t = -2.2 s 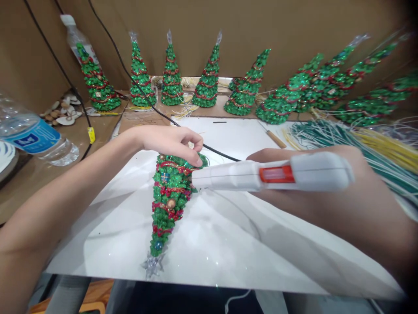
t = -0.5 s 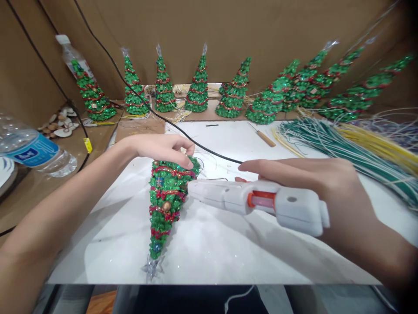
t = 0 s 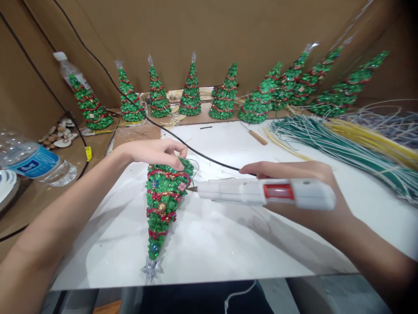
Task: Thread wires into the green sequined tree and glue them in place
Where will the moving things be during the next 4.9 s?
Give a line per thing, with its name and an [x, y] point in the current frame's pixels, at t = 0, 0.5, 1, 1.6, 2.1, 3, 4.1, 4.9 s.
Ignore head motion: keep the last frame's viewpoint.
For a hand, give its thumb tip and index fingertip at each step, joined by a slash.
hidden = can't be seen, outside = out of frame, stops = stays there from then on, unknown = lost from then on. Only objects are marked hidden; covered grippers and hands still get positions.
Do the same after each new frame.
white hot glue gun: [265, 191] [285, 150] [247, 159] [243, 157] [242, 159] [248, 162] [224, 202] [223, 205]
left hand: [183, 169]/[174, 159] [171, 168]/[165, 157] [162, 168]/[157, 158] [170, 167]/[160, 160] [176, 163]/[165, 160] [181, 160]/[169, 159] [184, 160]/[171, 160] [185, 159]/[171, 161]
right hand: [253, 183]/[245, 180] [280, 156]/[283, 153] [272, 160]/[260, 143] [270, 163]/[256, 149] [266, 162]/[256, 149] [258, 167]/[258, 159] [234, 182]/[239, 187] [240, 184]/[238, 187]

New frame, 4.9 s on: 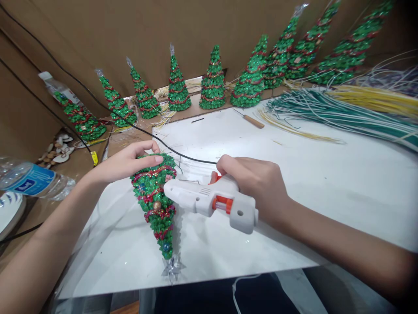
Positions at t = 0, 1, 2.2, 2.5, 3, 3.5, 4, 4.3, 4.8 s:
white hot glue gun: [211, 200] [219, 193] [240, 150] [244, 142] [233, 138] [231, 136] [229, 135] [228, 135] [224, 134]
left hand: [166, 158]/[156, 161] [165, 159]/[155, 161] [160, 157]/[159, 158] [159, 157]/[158, 158] [153, 148]/[160, 156] [147, 138]/[158, 156] [144, 138]/[155, 154] stops

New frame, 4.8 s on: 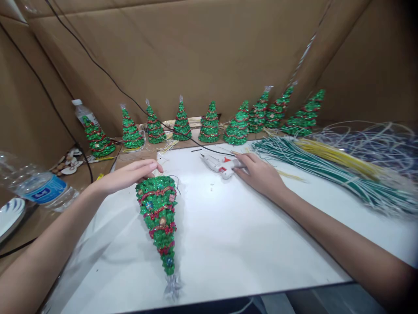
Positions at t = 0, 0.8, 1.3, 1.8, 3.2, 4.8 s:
green sequined tree with star: [159, 216] [161, 216] [159, 216] [161, 216] [167, 213] [166, 214]
thin yellow wire: hidden [284, 173] [296, 160] [289, 156] [203, 166] [194, 171]
left hand: [159, 164]/[162, 174] [158, 168]/[162, 179] [146, 178]/[146, 179] [154, 173]/[152, 182] [160, 177]/[160, 191] [159, 178]/[157, 191]
right hand: [237, 167]/[234, 156] [290, 176]/[288, 177] [298, 154]/[300, 155] [293, 155]/[291, 161] [220, 160]/[221, 166] [208, 163]/[211, 169]

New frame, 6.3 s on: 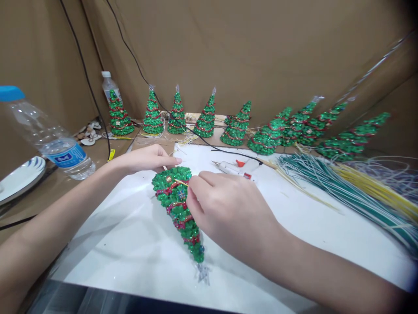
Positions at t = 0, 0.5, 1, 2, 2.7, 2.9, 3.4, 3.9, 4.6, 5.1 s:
thin yellow wire: [183, 183] [178, 181] [185, 189] [170, 184] [162, 187] [161, 187] [159, 147] [160, 145] [164, 143] [165, 143]
left hand: [185, 164]/[156, 165] [187, 164]/[171, 175] [183, 166]/[164, 171] [182, 168]/[165, 174] [181, 166]/[166, 172] [181, 166]/[168, 173] [174, 161]/[172, 169] [165, 170]/[172, 168] [164, 174]/[176, 175] [169, 173]/[177, 174]
right hand: [198, 187]/[199, 200] [188, 182]/[185, 187] [184, 190]/[175, 194] [187, 186]/[180, 192] [181, 194]/[177, 202] [178, 193]/[175, 201] [173, 183]/[167, 187] [168, 180]/[164, 169] [167, 179]/[168, 179] [170, 178]/[172, 177]

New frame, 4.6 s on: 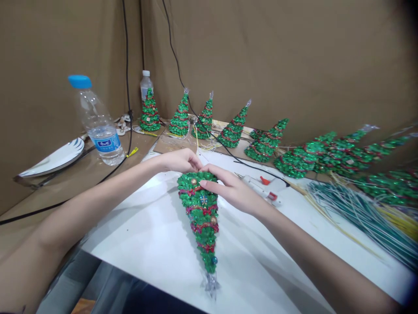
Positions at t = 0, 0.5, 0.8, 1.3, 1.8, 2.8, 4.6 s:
white hot glue gun: [260, 188] [260, 188] [260, 188] [260, 188] [262, 187] [238, 170] [201, 167]
thin yellow wire: [197, 146] [197, 146] [205, 145] [202, 146] [201, 151] [196, 156] hidden
left hand: [191, 176]/[203, 180] [196, 175]/[203, 178] [199, 175]/[204, 178] [196, 182]/[202, 181] [188, 187]/[194, 188] [177, 193]/[184, 188] [176, 190]/[186, 190]
right hand: [200, 181]/[198, 182] [202, 181]/[202, 181] [210, 172]/[205, 178] [273, 175]/[261, 172] [275, 184]/[262, 186] [248, 178]/[251, 177] [242, 165]/[242, 166]

